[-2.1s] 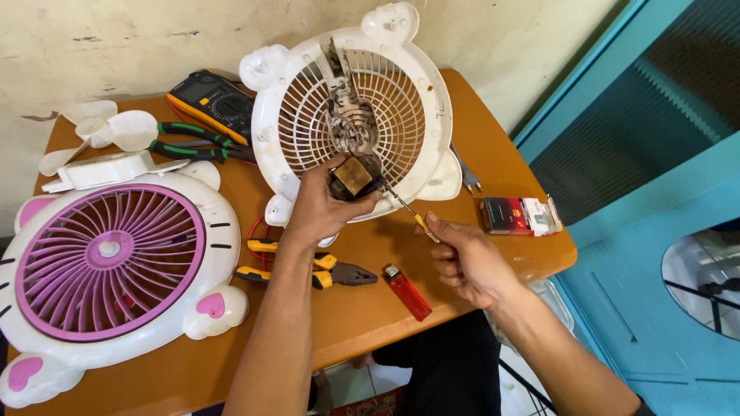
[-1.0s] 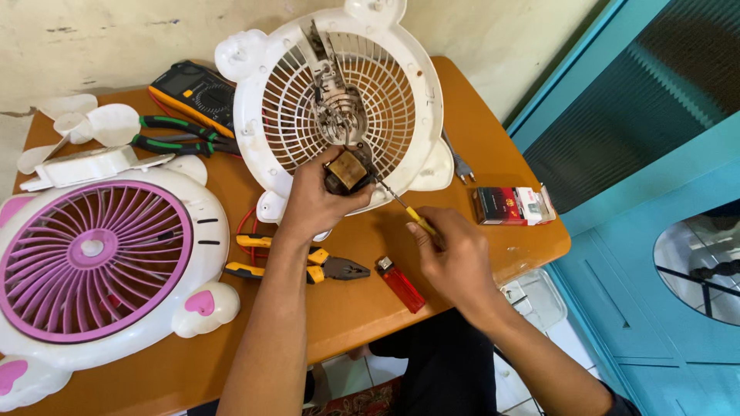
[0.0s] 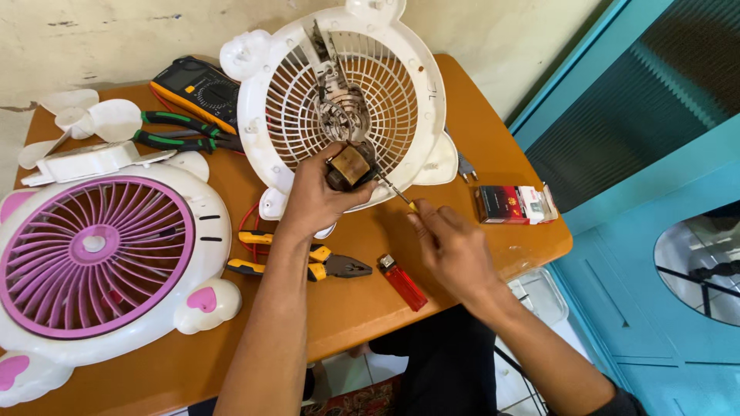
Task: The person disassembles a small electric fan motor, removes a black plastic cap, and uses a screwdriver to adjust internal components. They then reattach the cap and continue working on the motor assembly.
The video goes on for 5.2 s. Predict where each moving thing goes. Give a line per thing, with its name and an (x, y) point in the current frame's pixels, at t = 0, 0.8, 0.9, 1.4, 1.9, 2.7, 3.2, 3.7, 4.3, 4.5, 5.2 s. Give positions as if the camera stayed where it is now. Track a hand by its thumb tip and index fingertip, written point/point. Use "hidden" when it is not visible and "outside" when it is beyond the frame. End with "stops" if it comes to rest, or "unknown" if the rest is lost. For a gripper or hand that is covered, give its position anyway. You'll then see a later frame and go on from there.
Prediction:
yellow tester screwdriver: (414, 208) (425, 211) (423, 212) (418, 206) (417, 207) (411, 210) (419, 213) (433, 196) (394, 165) (413, 160) (470, 176)
black plastic motor cap: hidden hidden hidden hidden hidden hidden hidden hidden (372, 171) (384, 169) (412, 173)
white rear fan grille housing: (341, 105) (343, 108) (342, 109) (349, 107) (347, 112) (356, 112) (341, 108) (343, 111) (339, 112) (341, 111) (347, 111)
left hand: (374, 186)/(364, 159) (378, 196)/(364, 153) (365, 176)/(362, 151) (336, 154)/(354, 150) (374, 191)/(365, 157) (374, 189)/(367, 159) (371, 187)/(367, 157) (373, 181)/(364, 150) (381, 193)/(363, 144) (372, 177)/(355, 134) (340, 140)/(338, 137)
right hand: (414, 221)/(420, 203) (419, 219)/(425, 210) (418, 221)/(427, 206) (414, 214)/(428, 212) (418, 215)/(423, 200) (414, 219)/(407, 206) (416, 224)/(426, 205) (414, 205)/(432, 208) (385, 177)/(394, 184) (387, 175)/(390, 171) (436, 186)/(433, 180)

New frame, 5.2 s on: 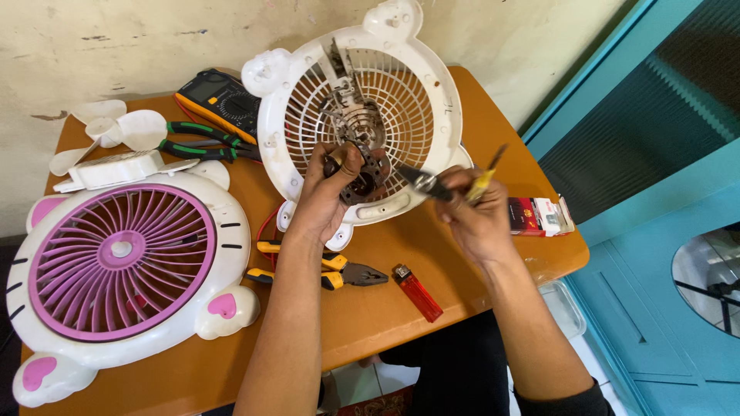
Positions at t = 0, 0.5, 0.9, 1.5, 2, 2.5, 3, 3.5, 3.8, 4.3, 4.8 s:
yellow tester screwdriver: (481, 185) (482, 200) (457, 200) (453, 204) (468, 198) (468, 194) (447, 198) (429, 241) (449, 217) (433, 228) (442, 257)
small fan motor with copper coil: (358, 172) (357, 173) (349, 158) (360, 147) stops
black plastic motor cap: (423, 181) (426, 182) (406, 194) (404, 218) (421, 204) (420, 202) (398, 206) (395, 218) (405, 221) (384, 218) (360, 215)
left hand: (353, 149)/(350, 146) (337, 148)/(342, 144) (353, 158)/(335, 144) (366, 136)/(349, 138) (359, 148)/(339, 140) (354, 146)/(335, 149) (423, 232)/(411, 189) (408, 219)/(392, 209) (418, 227)/(405, 213) (382, 200)/(383, 214) (390, 221)/(386, 219)
right hand: (448, 195)/(444, 188) (448, 187)/(449, 180) (428, 202)/(427, 194) (421, 218)/(421, 209) (439, 206)/(439, 196) (443, 197)/(434, 192) (414, 210)/(410, 202) (413, 224)/(410, 218) (419, 218)/(409, 234) (419, 244)/(430, 204) (459, 271)/(433, 243)

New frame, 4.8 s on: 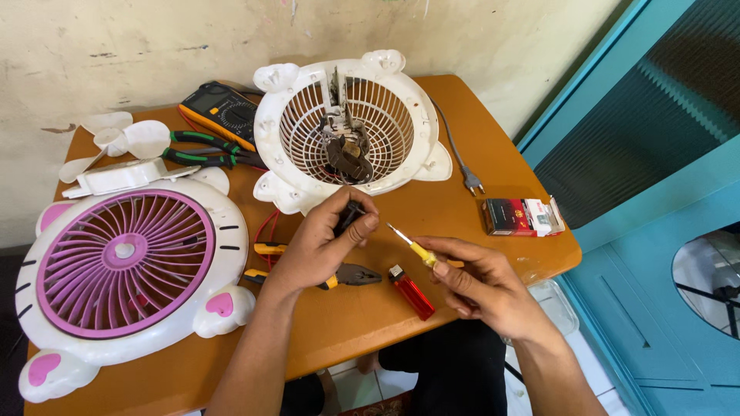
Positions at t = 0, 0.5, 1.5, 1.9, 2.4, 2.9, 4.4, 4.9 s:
yellow tester screwdriver: (425, 255) (416, 254) (415, 251) (417, 251) (409, 239) (426, 248) (425, 249) (408, 238)
right hand: (440, 267)/(417, 243) (426, 264)/(404, 243) (426, 272)/(412, 238) (431, 247)/(408, 267) (417, 259)/(413, 228) (439, 234)/(409, 253) (417, 246)/(406, 236) (416, 254)/(406, 230)

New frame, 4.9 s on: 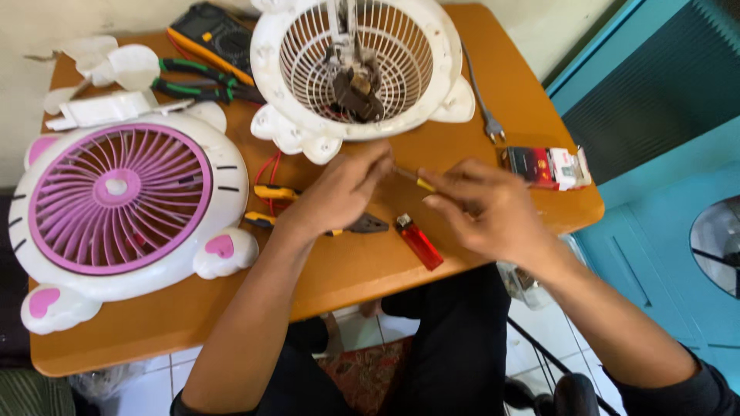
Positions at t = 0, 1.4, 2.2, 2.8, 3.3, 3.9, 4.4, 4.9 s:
yellow tester screwdriver: (425, 184) (419, 184) (431, 182) (443, 155) (409, 107) (398, 69) (388, 83) (415, 79)
black plastic motor cap: hidden hidden hidden (369, 189) (372, 181) (380, 175) (379, 178) (381, 163)
left hand: (391, 162)/(387, 162) (391, 160)/(384, 171) (393, 161)/(386, 173) (385, 161)/(390, 173) (371, 136)/(389, 149) (366, 133)/(384, 154) (362, 132)/(385, 158) (405, 161)/(395, 156)
right hand: (433, 202)/(424, 175) (431, 201)/(430, 179) (433, 192)/(434, 178) (454, 101)/(494, 101) (451, 69)/(444, 27) (406, 43)/(392, 28) (401, 52)/(408, 26) (432, 29)/(427, 25)

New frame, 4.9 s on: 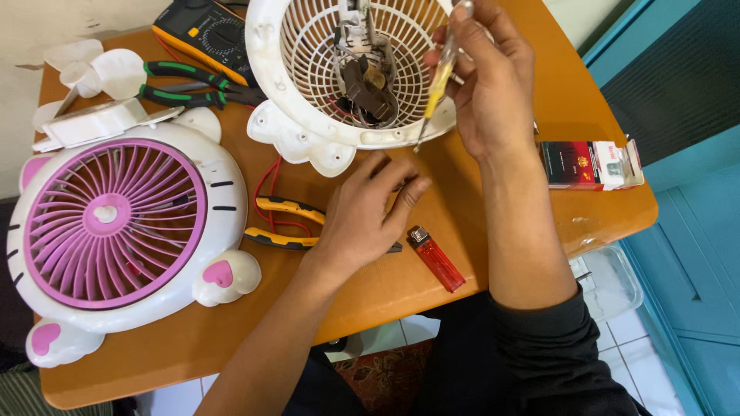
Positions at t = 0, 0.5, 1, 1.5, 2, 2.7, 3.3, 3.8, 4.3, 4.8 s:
yellow tester screwdriver: (441, 79) (432, 90) (414, 83) (435, 51) (428, 57) (422, 61) (420, 64) (414, 65) (412, 71) (442, 49)
black plastic motor cap: (399, 185) (389, 191) (379, 197) stops
white rear fan grille housing: (361, 52) (361, 52) (371, 36) (363, 32) stops
left hand: (427, 184)/(415, 176) (432, 201)/(424, 188) (375, 84)/(380, 60) (344, 93)/(352, 83) (345, 96)/(353, 85) (344, 99)/(352, 91) (340, 97)/(349, 95) (335, 96)/(345, 92) (339, 84)/(345, 81) (312, 72)/(319, 87)
right hand: (463, 16)/(456, 8) (453, 26)/(441, 15) (461, 33)/(454, 25) (494, 27)/(507, 9) (488, 29)/(500, 16) (478, 28)/(491, 15) (468, 32)/(491, 23) (426, 53)/(455, 23) (431, 50)/(451, 38) (479, 32)/(475, 37)

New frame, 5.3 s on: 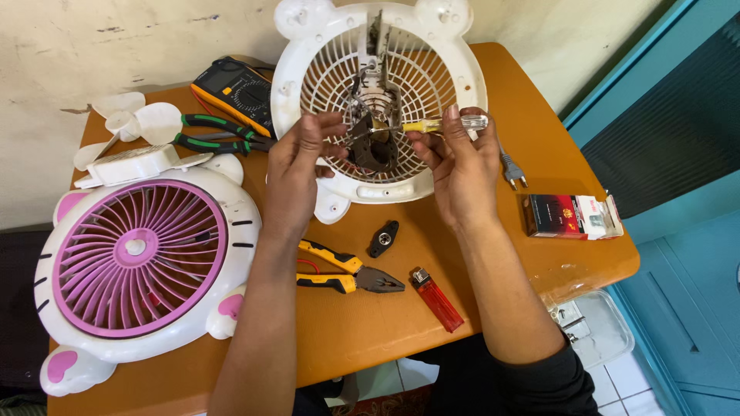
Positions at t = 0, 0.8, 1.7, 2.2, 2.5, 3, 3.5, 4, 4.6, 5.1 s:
yellow tester screwdriver: (428, 126) (422, 181) (421, 198) (421, 191) (425, 195) (428, 193) (422, 183) stops
small fan motor with copper coil: (373, 143) (368, 158) (377, 153) (378, 146) (381, 144) (394, 132) (383, 148) stops
left hand: (313, 119)/(339, 119) (323, 148)/(330, 137) (339, 156)/(338, 156) (357, 167)/(351, 172) (351, 168)/(345, 171) (367, 176)/(349, 180) (354, 156)/(350, 164) (359, 163)/(356, 160) (362, 158)/(374, 160) (362, 162)/(372, 175)
right hand: (454, 113)/(453, 106) (386, 154)/(390, 153) (389, 155)/(395, 173) (396, 149)/(398, 168) (404, 149)/(400, 168) (421, 135)/(400, 149) (411, 145)/(403, 155) (407, 145)/(399, 152) (405, 145)/(398, 156) (410, 138)/(408, 150)

